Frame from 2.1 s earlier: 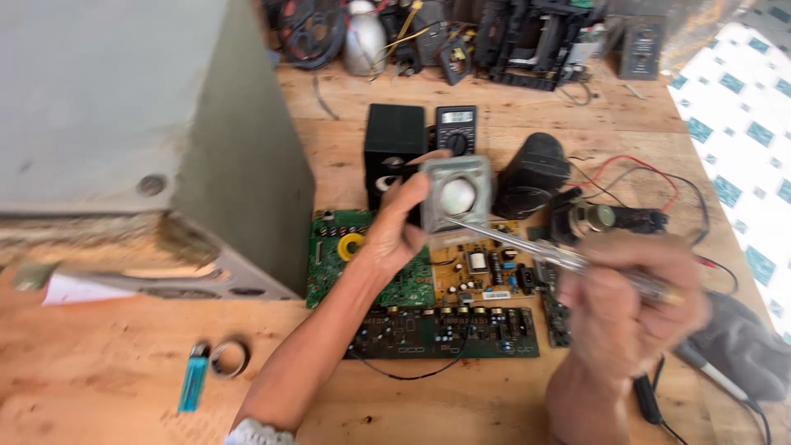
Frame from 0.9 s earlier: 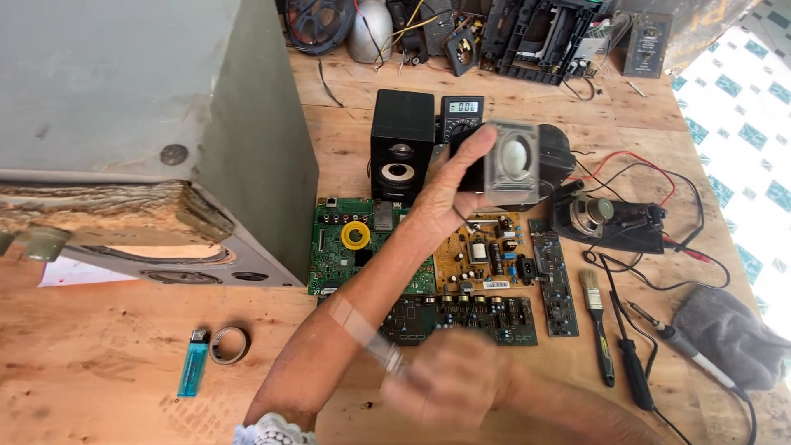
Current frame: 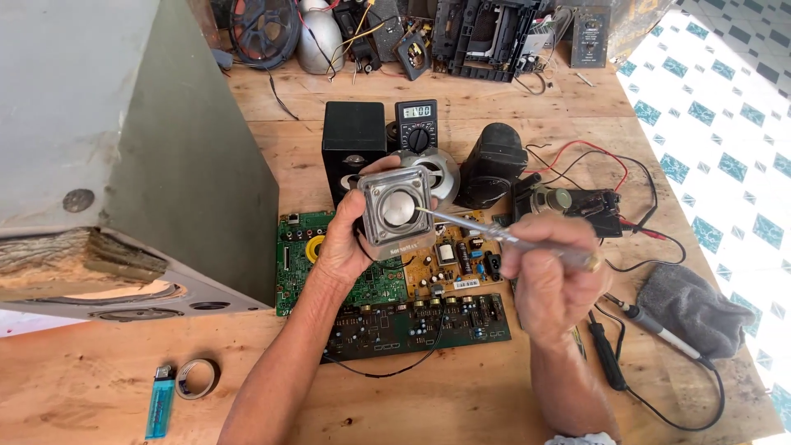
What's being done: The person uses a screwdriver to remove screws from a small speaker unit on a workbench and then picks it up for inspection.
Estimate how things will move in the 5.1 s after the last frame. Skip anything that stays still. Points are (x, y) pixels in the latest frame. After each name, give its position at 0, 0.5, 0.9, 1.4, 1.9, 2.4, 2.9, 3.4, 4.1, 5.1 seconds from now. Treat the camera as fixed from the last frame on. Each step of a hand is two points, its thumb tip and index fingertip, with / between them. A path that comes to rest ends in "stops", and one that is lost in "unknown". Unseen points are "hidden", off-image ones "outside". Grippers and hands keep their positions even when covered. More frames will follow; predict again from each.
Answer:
small black speaker with clear square front: (397, 211) (395, 221) (400, 221) (399, 218) (401, 218) (400, 220) (405, 222) (408, 222) (401, 208) (377, 202)
clear-handled tester screwdriver: (509, 239) (507, 238) (502, 231) (500, 225) (501, 222) (499, 217) (490, 234) (472, 232) (466, 212) (439, 204)
left hand: (360, 192)/(403, 157) (358, 203)/(401, 165) (369, 201)/(404, 168) (370, 199)/(403, 167) (373, 196)/(400, 169) (371, 196)/(394, 168) (375, 199)/(396, 169) (380, 201)/(399, 174) (393, 210)/(383, 164) (357, 189)/(359, 156)
right hand: (543, 244)/(522, 230) (524, 250)/(524, 237) (512, 235)/(514, 223) (512, 228)/(514, 222) (513, 225)/(515, 217) (515, 219)/(513, 213) (507, 242)/(504, 233) (488, 241)/(487, 231) (475, 217)/(469, 203) (445, 206)/(470, 213)

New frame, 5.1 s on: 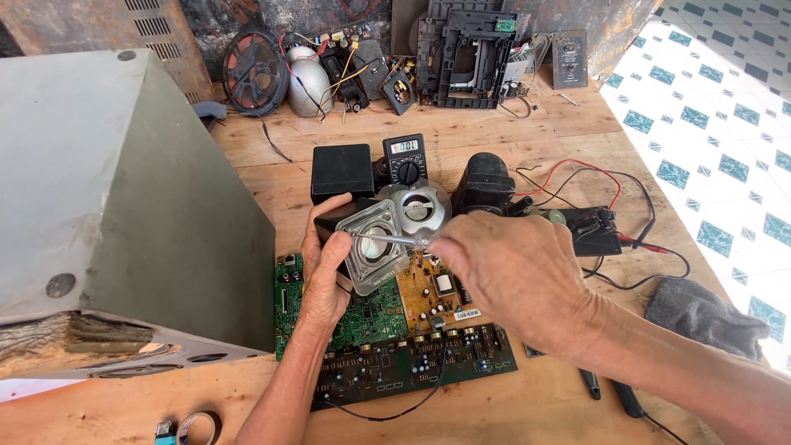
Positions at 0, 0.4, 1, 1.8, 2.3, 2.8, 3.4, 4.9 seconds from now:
small black speaker with clear square front: (367, 244) (368, 243) (367, 239) (388, 248) (426, 225) (359, 262) (441, 288) (472, 338)
clear-handled tester screwdriver: (426, 244) (407, 250) (406, 242) (455, 247) (390, 312) (512, 198) (500, 186) (549, 121)
left hand: (345, 235)/(347, 199) (342, 229)/(350, 207) (338, 225)/(350, 213) (365, 230)/(366, 219) (402, 206)/(410, 199) (330, 245)/(376, 216) (416, 279)/(438, 225) (446, 346)/(478, 264)
right hand: (432, 246)/(458, 250) (409, 281)/(424, 252) (413, 257)/(420, 228) (446, 266)/(444, 263) (371, 341)/(325, 315) (475, 208)/(465, 207) (469, 194)/(461, 191) (530, 125)/(502, 137)

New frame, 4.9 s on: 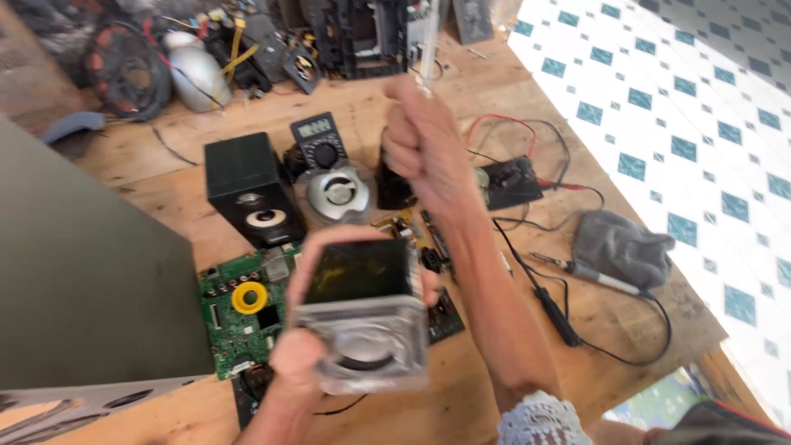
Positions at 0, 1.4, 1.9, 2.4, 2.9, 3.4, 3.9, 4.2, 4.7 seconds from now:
small black speaker with clear square front: (362, 321) (326, 238) (333, 239) (335, 239) (322, 248) (313, 244) (281, 239) (282, 236) (313, 228)
clear-handled tester screwdriver: (425, 77) (374, 241) (372, 240) (362, 243) (347, 253) (355, 244) (339, 220) (328, 219) (359, 210)
left hand: (319, 340)/(370, 240) (289, 212)/(301, 195) (298, 214)/(308, 201) (296, 212)/(310, 201) (282, 224)/(292, 213) (269, 213)/(293, 213) (241, 218)/(272, 211) (236, 215)/(267, 210) (267, 198)/(268, 193)
right hand: (407, 84)/(384, 101) (380, 248)/(384, 231) (378, 246)/(379, 231) (365, 249)/(362, 237) (350, 256)/(348, 247) (346, 244)/(342, 235) (328, 226)/(325, 213) (327, 225)/(323, 211) (365, 214)/(357, 202)

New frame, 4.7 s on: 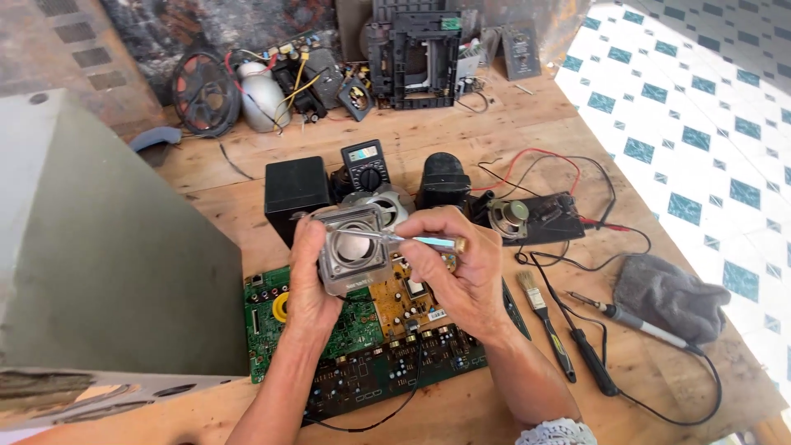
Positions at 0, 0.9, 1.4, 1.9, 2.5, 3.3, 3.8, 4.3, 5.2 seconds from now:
clear-handled tester screwdriver: (402, 240) (396, 242) (392, 241) (399, 236) (397, 237) (401, 239) (401, 233) (402, 225) (447, 229)
left hand: (314, 219)/(313, 212) (319, 218)/(322, 217) (321, 221)/(325, 220) (336, 226)/(336, 218) (331, 224)/(335, 218) (336, 223)/(338, 220) (339, 223)/(341, 225) stops
right hand: (407, 244)/(400, 232) (398, 238)/(394, 232) (396, 238)/(393, 232) (404, 232)/(402, 222) (407, 241)/(414, 222) (403, 238)/(416, 215) (402, 233)/(420, 206) (406, 222)/(430, 190) (426, 231)/(418, 208)

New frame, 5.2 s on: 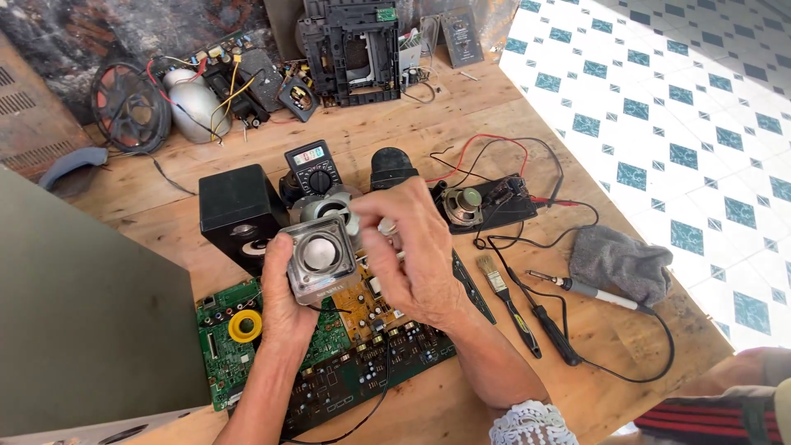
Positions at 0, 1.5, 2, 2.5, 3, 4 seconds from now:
small black speaker with clear square front: (319, 257) (311, 272) (310, 271) (308, 270) (308, 256) (285, 253)
clear-handled tester screwdriver: (383, 227) (320, 252) (321, 254) (316, 255) (403, 223) hidden
left hand: (283, 234)/(294, 235) (296, 243)/(296, 233) (293, 242)/(290, 235) (285, 243)/(288, 241) (255, 230)/(285, 234) (235, 241)/(262, 238)
right hand: (362, 231)/(350, 209) (315, 244)/(314, 244) (312, 245)/(309, 244) (309, 241)/(313, 241) (374, 209)/(364, 206) (453, 216)/(451, 209)

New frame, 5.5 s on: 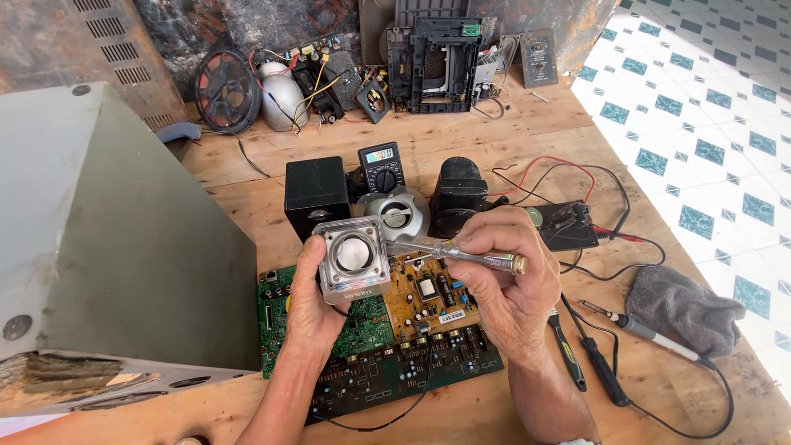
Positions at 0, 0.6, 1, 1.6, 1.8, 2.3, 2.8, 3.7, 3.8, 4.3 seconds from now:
small black speaker with clear square front: (352, 258) (359, 265) (360, 264) (366, 267) (368, 269) (367, 268) (368, 269) (374, 269) stops
clear-handled tester screwdriver: (451, 251) (441, 250) (438, 249) (441, 245) (443, 259) (443, 252) (443, 272) (447, 247) (443, 248) (446, 242)
left hand: (321, 239)/(329, 238) (328, 247)/(328, 241) (330, 245)/(331, 238) (337, 249)/(338, 240) (340, 246)/(342, 240) (339, 248)/(342, 244) (345, 250)/(348, 241) (348, 249)/(353, 245) (349, 247)/(354, 246) (355, 245)/(361, 248)
right hand: (453, 255)/(468, 244) (431, 253)/(446, 242) (429, 251)/(442, 241) (434, 250)/(449, 243) (432, 263)/(436, 257) (429, 253)/(440, 245) (433, 278)/(433, 272) (436, 248)/(454, 234) (437, 251)/(451, 230) (446, 243)/(455, 213)

